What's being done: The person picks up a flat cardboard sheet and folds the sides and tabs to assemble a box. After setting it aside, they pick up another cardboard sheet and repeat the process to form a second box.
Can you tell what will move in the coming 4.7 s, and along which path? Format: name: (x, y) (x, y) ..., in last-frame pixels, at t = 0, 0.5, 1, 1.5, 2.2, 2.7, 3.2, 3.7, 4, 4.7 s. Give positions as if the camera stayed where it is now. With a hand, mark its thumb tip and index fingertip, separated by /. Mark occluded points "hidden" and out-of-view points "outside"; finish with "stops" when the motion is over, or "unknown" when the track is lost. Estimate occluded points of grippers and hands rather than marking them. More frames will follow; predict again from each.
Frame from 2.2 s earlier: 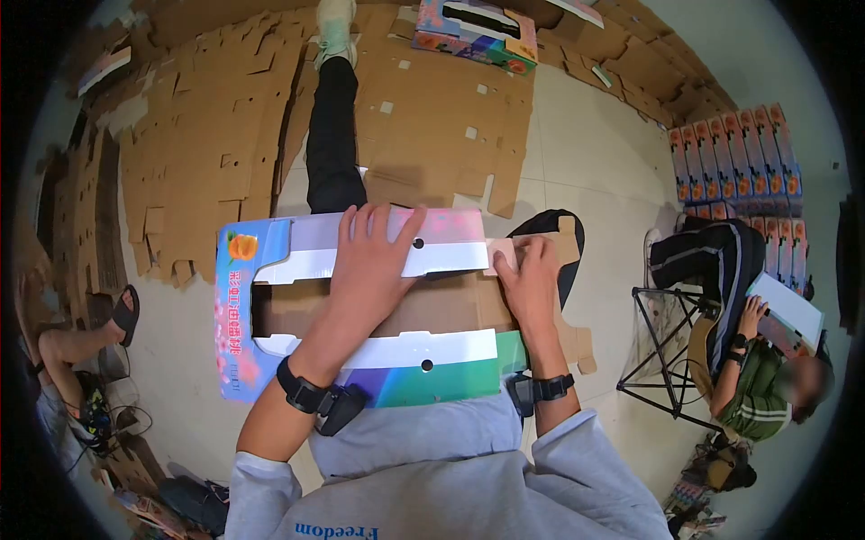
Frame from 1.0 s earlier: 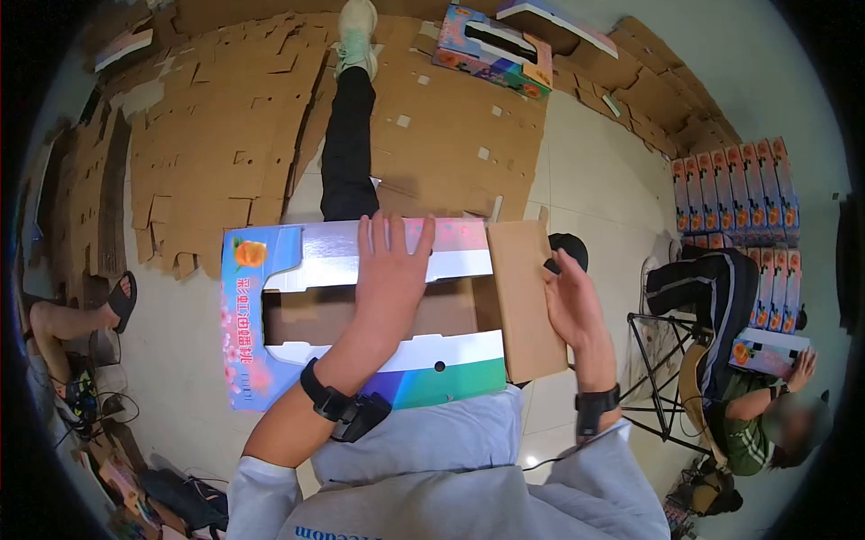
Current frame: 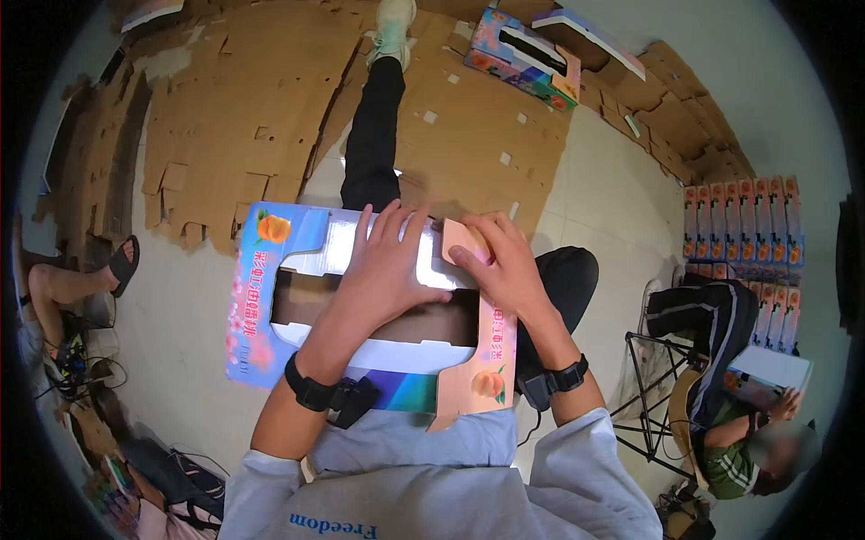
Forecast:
colorful peach-print cardboard box: (376, 310) (376, 310) (374, 303) (372, 301) (373, 300) (480, 220) (645, 213) stops
peach-print cardboard box blank: (250, 121) (250, 121) (250, 121) (250, 121) (250, 121) (250, 121) (250, 121) (241, 107) (237, 81) (398, 300)
left hand: (433, 293)/(422, 209) (424, 282)/(437, 224) (417, 287)/(449, 232) (418, 279)/(448, 227) (417, 282)/(447, 230) (360, 252)/(374, 229) (270, 249)/(267, 248) (284, 207)/(282, 206) (251, 156)/(251, 167) (570, 420)/(560, 376)
right hand: (454, 255)/(465, 224) (460, 251)/(463, 230) (450, 253)/(454, 225) (432, 421)/(424, 399) (419, 413)/(388, 372) (500, 321)/(495, 259) (533, 299)/(549, 275) (533, 307)/(542, 285) (523, 306)/(530, 288) (337, 402)/(354, 382)

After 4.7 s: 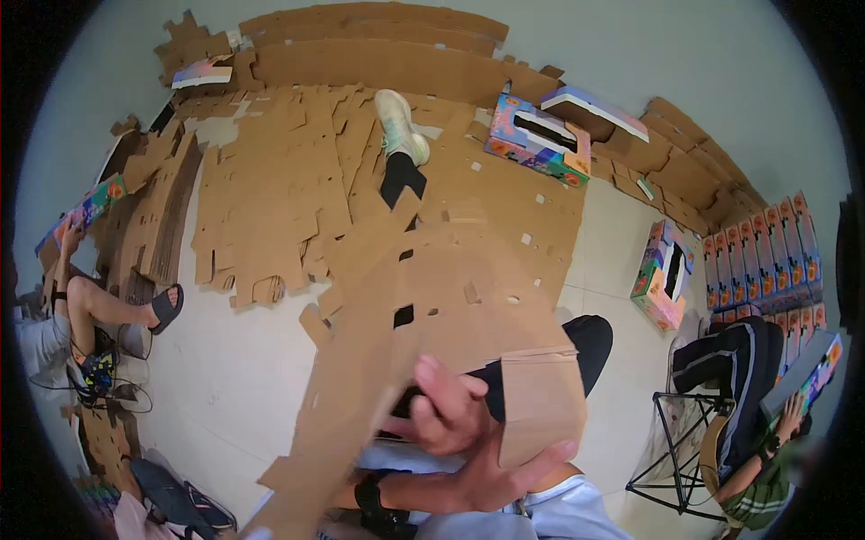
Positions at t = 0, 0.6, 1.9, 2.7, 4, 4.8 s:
peach-print cardboard box blank: (419, 337) (435, 331) (440, 327) (476, 331) (431, 314) (469, 303)
left hand: (565, 447)/(561, 415) (479, 536)/(474, 527) (356, 452)/(362, 411) (377, 447)/(385, 426) (324, 426)/(315, 416) (354, 395)/(325, 352)
right hand: (368, 424)/(384, 395) (483, 406)/(483, 404) (527, 347)/(541, 320) (492, 413)/(501, 399) (473, 404)/(511, 338) (528, 361)/(511, 348)

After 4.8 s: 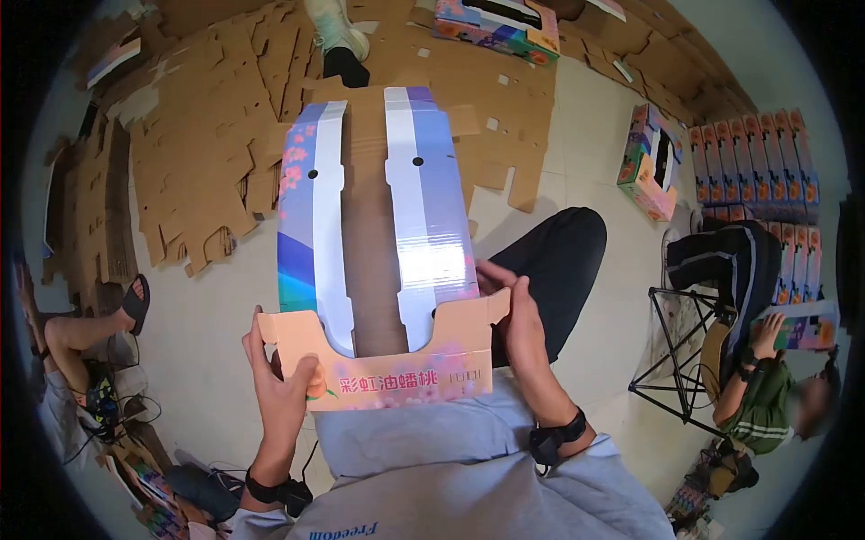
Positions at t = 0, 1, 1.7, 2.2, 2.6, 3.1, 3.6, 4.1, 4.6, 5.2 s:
peach-print cardboard box blank: (378, 250) (357, 255) (410, 305) (400, 307) (399, 302) (403, 302) (405, 308) (403, 313) (393, 308) (396, 307)
left hand: (309, 356)/(268, 312) (284, 281)/(256, 239) (290, 307)/(314, 251) (378, 284)/(388, 215) (396, 275)/(408, 203) (386, 271)/(412, 205) (400, 273)/(427, 214) (404, 276)/(429, 215) (411, 275)/(429, 209) (422, 274)/(432, 207)
right hand: (509, 277)/(487, 258) (389, 394)/(409, 322) (494, 294)/(489, 279) (520, 238)/(521, 228) (506, 275)/(495, 253) (552, 336)/(571, 313) (550, 244)/(552, 229) (550, 256)/(592, 244) (576, 231)/(606, 216) (556, 193)/(530, 192)

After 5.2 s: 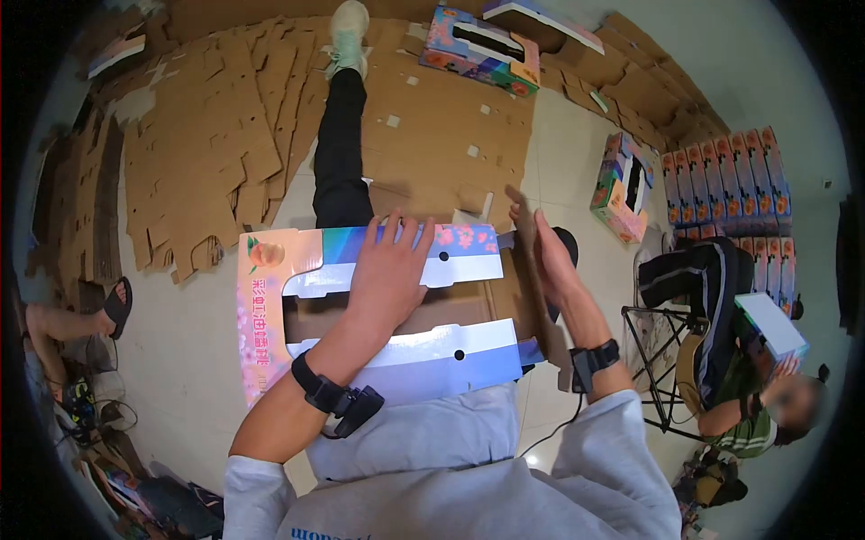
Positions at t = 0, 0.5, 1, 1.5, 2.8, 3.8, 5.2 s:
peach-print cardboard box blank: (389, 313) (379, 312) (373, 315) (375, 316) (373, 315) (413, 284) hidden
left hand: (414, 283)/(426, 221) (413, 281)/(402, 213) (403, 280)/(408, 215) (400, 276)/(421, 219) (400, 274)/(428, 221) (407, 259)/(424, 214) (214, 242)/(224, 243)
right hand: (536, 212)/(512, 212) (458, 236)/(456, 205) (449, 234)/(450, 217) (444, 222)/(449, 219) (446, 404)/(443, 386) (417, 363)/(377, 340) (529, 266)/(541, 242)

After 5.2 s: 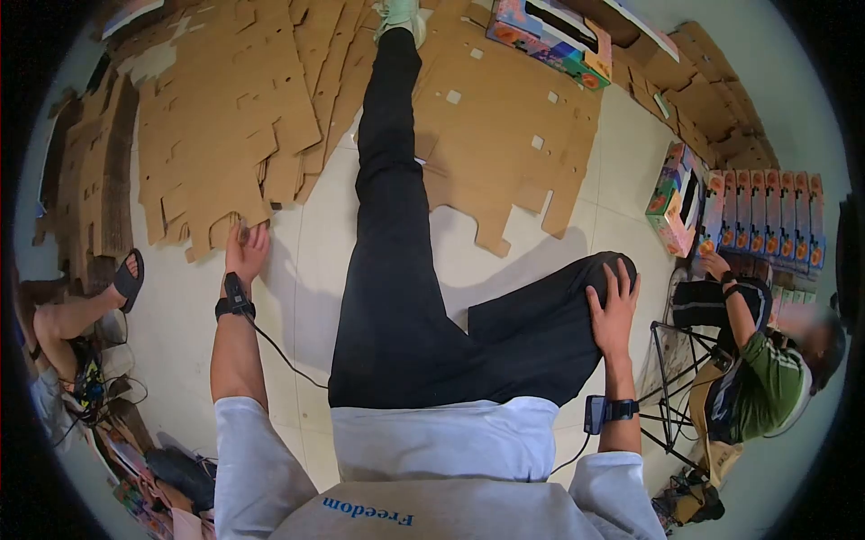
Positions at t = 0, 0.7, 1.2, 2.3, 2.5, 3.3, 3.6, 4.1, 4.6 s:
peach-print cardboard box blank: (227, 119) (292, 177) (498, 345) (441, 284) (427, 280) (452, 292) (421, 277) (423, 284) (411, 279)
left hand: (236, 221)/(247, 221) (428, 262)/(437, 276) (540, 513)/(536, 517) (366, 423)/(367, 397) (362, 425)/(377, 414) (377, 427)/(394, 417) (377, 420)/(395, 378) (371, 422)/(381, 380) (287, 387)/(286, 359)
right hand: (590, 290)/(606, 266) (584, 294)/(611, 268) (522, 401)/(535, 415) (513, 428)/(517, 381) (599, 376)/(595, 346) (547, 418)/(553, 393) (493, 399)/(499, 338) (504, 394)/(472, 373) (488, 366)/(514, 300)

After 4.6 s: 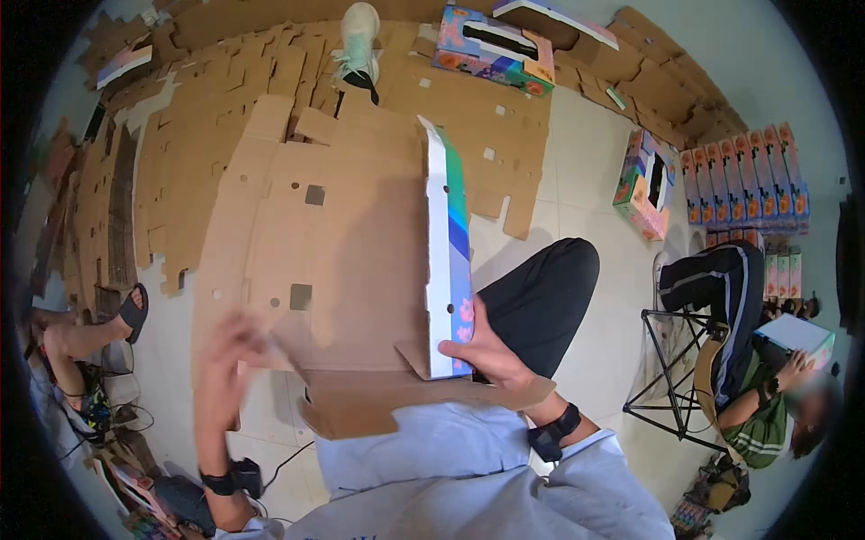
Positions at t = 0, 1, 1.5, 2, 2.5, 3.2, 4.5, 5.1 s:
peach-print cardboard box blank: (358, 270) (392, 271) (399, 261) (395, 259) (389, 247) (399, 284) (431, 333) (439, 327)
left hand: (259, 366)/(258, 341) (331, 434)/(338, 395) (358, 373)/(348, 353) (347, 347)/(309, 294) (348, 330)/(319, 284) (300, 275)/(277, 225) (369, 281)/(386, 231) (396, 310)/(395, 239)
right hand: (435, 344)/(461, 287) (439, 365)/(460, 291) (535, 292)/(489, 284) (480, 299)/(483, 274) (464, 277)/(461, 259) (378, 437)/(353, 392) (423, 309)/(398, 246) (433, 295)/(424, 242)

